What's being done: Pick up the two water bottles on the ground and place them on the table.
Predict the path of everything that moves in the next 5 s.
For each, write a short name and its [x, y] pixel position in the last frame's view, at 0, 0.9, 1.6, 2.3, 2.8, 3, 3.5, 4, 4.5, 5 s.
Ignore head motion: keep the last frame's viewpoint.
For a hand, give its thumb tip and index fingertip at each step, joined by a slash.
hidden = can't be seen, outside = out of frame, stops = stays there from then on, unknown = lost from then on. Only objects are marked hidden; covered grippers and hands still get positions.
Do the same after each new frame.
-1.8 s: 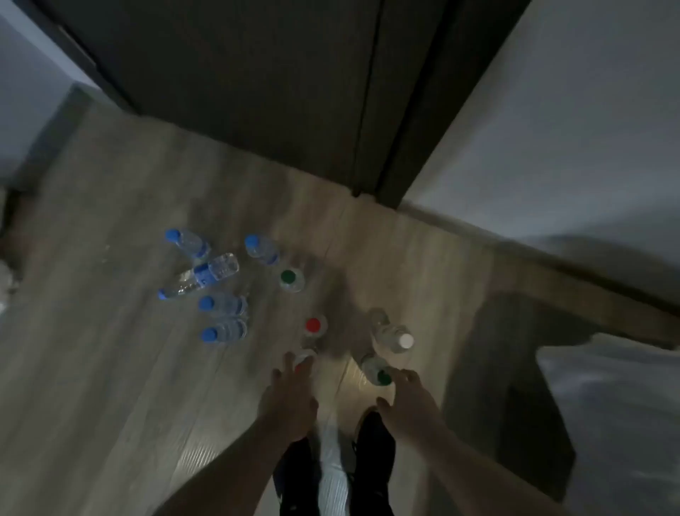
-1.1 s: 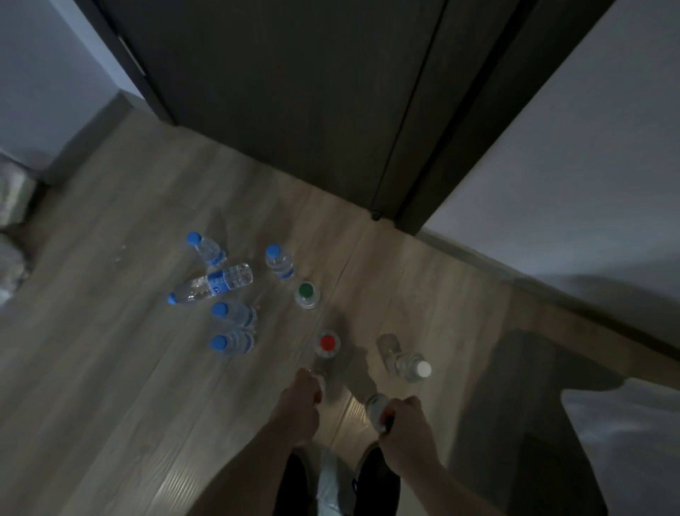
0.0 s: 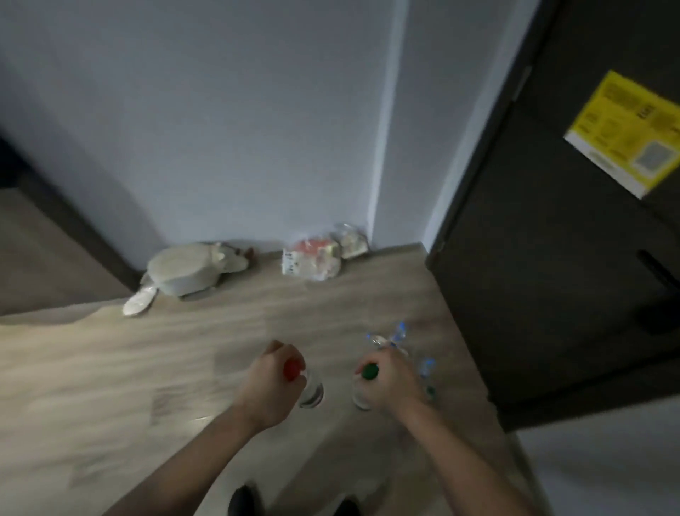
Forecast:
red-capped water bottle: [306, 387] outside outside outside outside outside outside outside outside outside
green-capped water bottle: [363, 388] outside outside outside outside outside outside outside outside outside
left hand: [295, 378]/[301, 372] outside outside outside outside outside outside outside outside outside
right hand: [359, 376]/[353, 374] outside outside outside outside outside outside outside outside outside

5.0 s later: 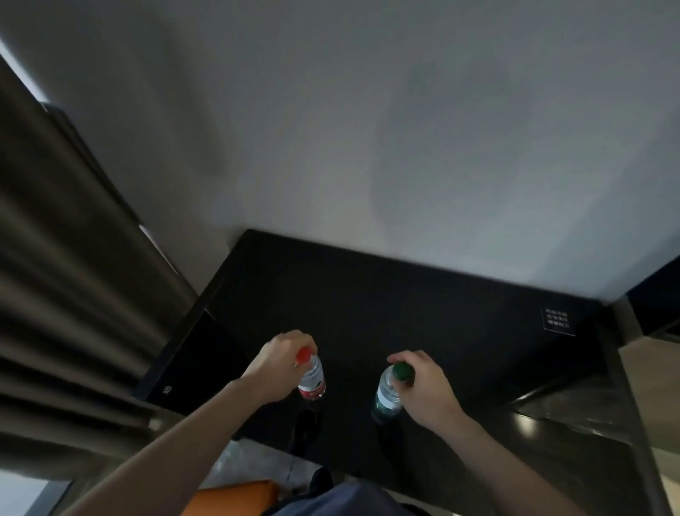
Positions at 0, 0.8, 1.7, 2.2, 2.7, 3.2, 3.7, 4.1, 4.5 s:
red-capped water bottle: [310, 376] [273, 297] [270, 238] [276, 260] [279, 274] [266, 258] [266, 258] hidden hidden
green-capped water bottle: [390, 394] [359, 327] [320, 263] [312, 262] [300, 263] [306, 264] [306, 264] hidden hidden
left hand: [308, 360]/[317, 355] [259, 262]/[265, 252] [248, 195]/[254, 192] [254, 214]/[259, 210] [257, 229]/[264, 217] [285, 242]/[294, 224] [622, 463]/[657, 418] outside outside
right hand: [393, 378]/[386, 359] [348, 300]/[357, 295] [307, 234]/[319, 229] [297, 233]/[306, 228] [282, 233]/[295, 232] [365, 263]/[365, 238] outside outside unknown

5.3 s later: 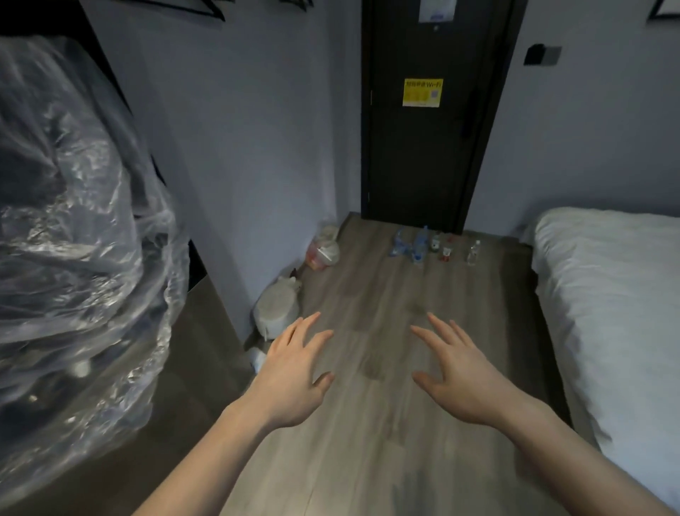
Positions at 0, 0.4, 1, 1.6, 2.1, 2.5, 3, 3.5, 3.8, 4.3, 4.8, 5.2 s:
red-capped water bottle: [446, 251] [446, 251] [446, 251] [446, 251] [446, 251] [446, 251] [446, 251] [446, 251] [446, 251] [449, 250] [456, 205] [453, 168]
white-capped water bottle: [473, 253] [473, 253] [473, 253] [473, 253] [473, 253] [473, 253] [473, 253] [473, 253] [473, 253] [473, 252] [476, 205] [468, 162]
left hand: [336, 367]/[334, 325] [376, 275]/[374, 248] [449, 195]/[449, 179] [459, 170]/[454, 159] [455, 161]/[454, 153] [460, 157]/[458, 150] [459, 165]/[456, 161] [454, 202]/[451, 201] [454, 224]/[452, 222] [450, 238]/[451, 238] [460, 191]/[460, 191] [459, 151]/[459, 150]
right hand: [412, 369]/[413, 320] [440, 274]/[438, 246] [490, 204]/[492, 187] [497, 169]/[495, 155] [495, 159]/[495, 149] [498, 156]/[498, 148] [493, 163]/[490, 159] [483, 200]/[482, 199] [477, 223]/[476, 222] [478, 239]/[476, 238] [480, 190]/[478, 189] [474, 145]/[472, 144]

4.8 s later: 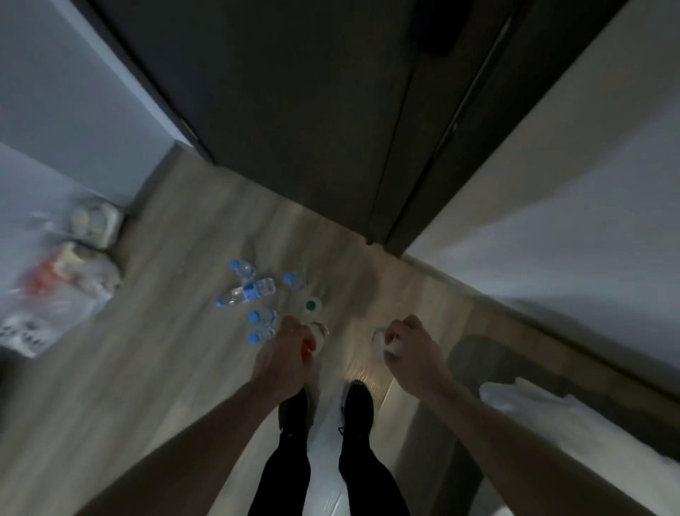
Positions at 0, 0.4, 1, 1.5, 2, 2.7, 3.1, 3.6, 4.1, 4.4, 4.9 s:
red-capped water bottle: [316, 338] [135, 467] hidden hidden hidden hidden hidden hidden hidden hidden hidden
white-capped water bottle: [385, 342] [282, 384] hidden hidden hidden hidden hidden hidden hidden hidden hidden
left hand: [310, 349]/[312, 346] outside unknown
right hand: [388, 353]/[387, 343] [230, 469]/[222, 449] unknown

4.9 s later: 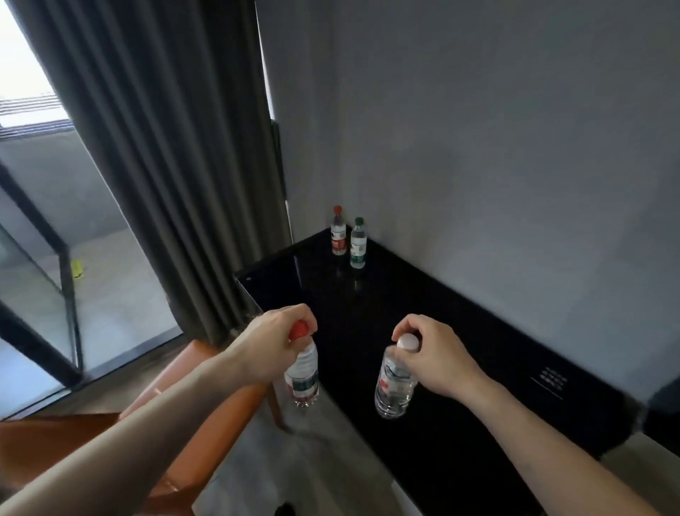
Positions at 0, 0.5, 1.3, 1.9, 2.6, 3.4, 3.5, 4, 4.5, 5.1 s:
red-capped water bottle: [302, 369] [317, 291] [345, 254] [345, 246] [339, 236] hidden hidden hidden hidden hidden
white-capped water bottle: [396, 381] [369, 306] [371, 264] [363, 257] [359, 247] hidden hidden hidden hidden hidden
left hand: [305, 338]/[312, 333] [324, 277]/[330, 274] [349, 245]/[354, 242] [350, 239]/[355, 237] [350, 228]/[361, 226] outside outside unknown
right hand: [385, 349]/[395, 341] [375, 293]/[377, 290] [383, 258]/[380, 253] [371, 252]/[371, 248] [370, 244]/[381, 235] outside outside unknown

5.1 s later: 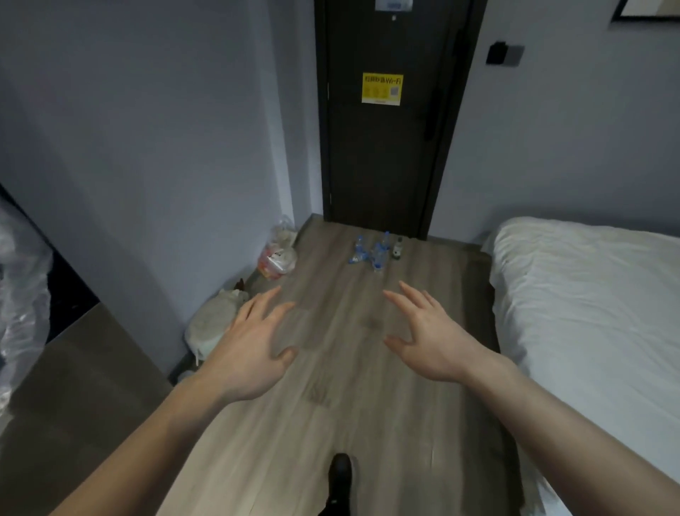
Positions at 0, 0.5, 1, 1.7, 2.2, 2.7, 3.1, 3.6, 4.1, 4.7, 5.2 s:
blue-capped water bottle: [377, 262] [377, 262] [377, 262] [377, 262] [377, 262] [377, 262] [377, 262] [377, 262] [377, 231] [376, 178] [375, 188]
green-capped water bottle: [397, 248] [397, 248] [397, 248] [397, 248] [397, 248] [397, 248] [397, 248] [397, 248] [397, 240] [392, 167] [375, 171]
left hand: [294, 351]/[291, 301] [360, 230]/[362, 205] [372, 192]/[370, 176] [364, 168]/[363, 158] [381, 160]/[378, 153] [385, 172]/[379, 169] [380, 195]/[375, 194] [382, 235]/[376, 235] [380, 231]/[375, 230] [382, 155]/[379, 153] [382, 154]/[383, 154]
right hand: [382, 337]/[384, 288] [414, 233]/[419, 206] [415, 194]/[417, 180] [405, 163]/[410, 155] [416, 157]/[420, 154] [411, 165]/[410, 164] [402, 189]/[402, 189] [395, 233]/[393, 232] [397, 230]/[397, 229] [394, 153]/[392, 152] [377, 154]/[377, 152]

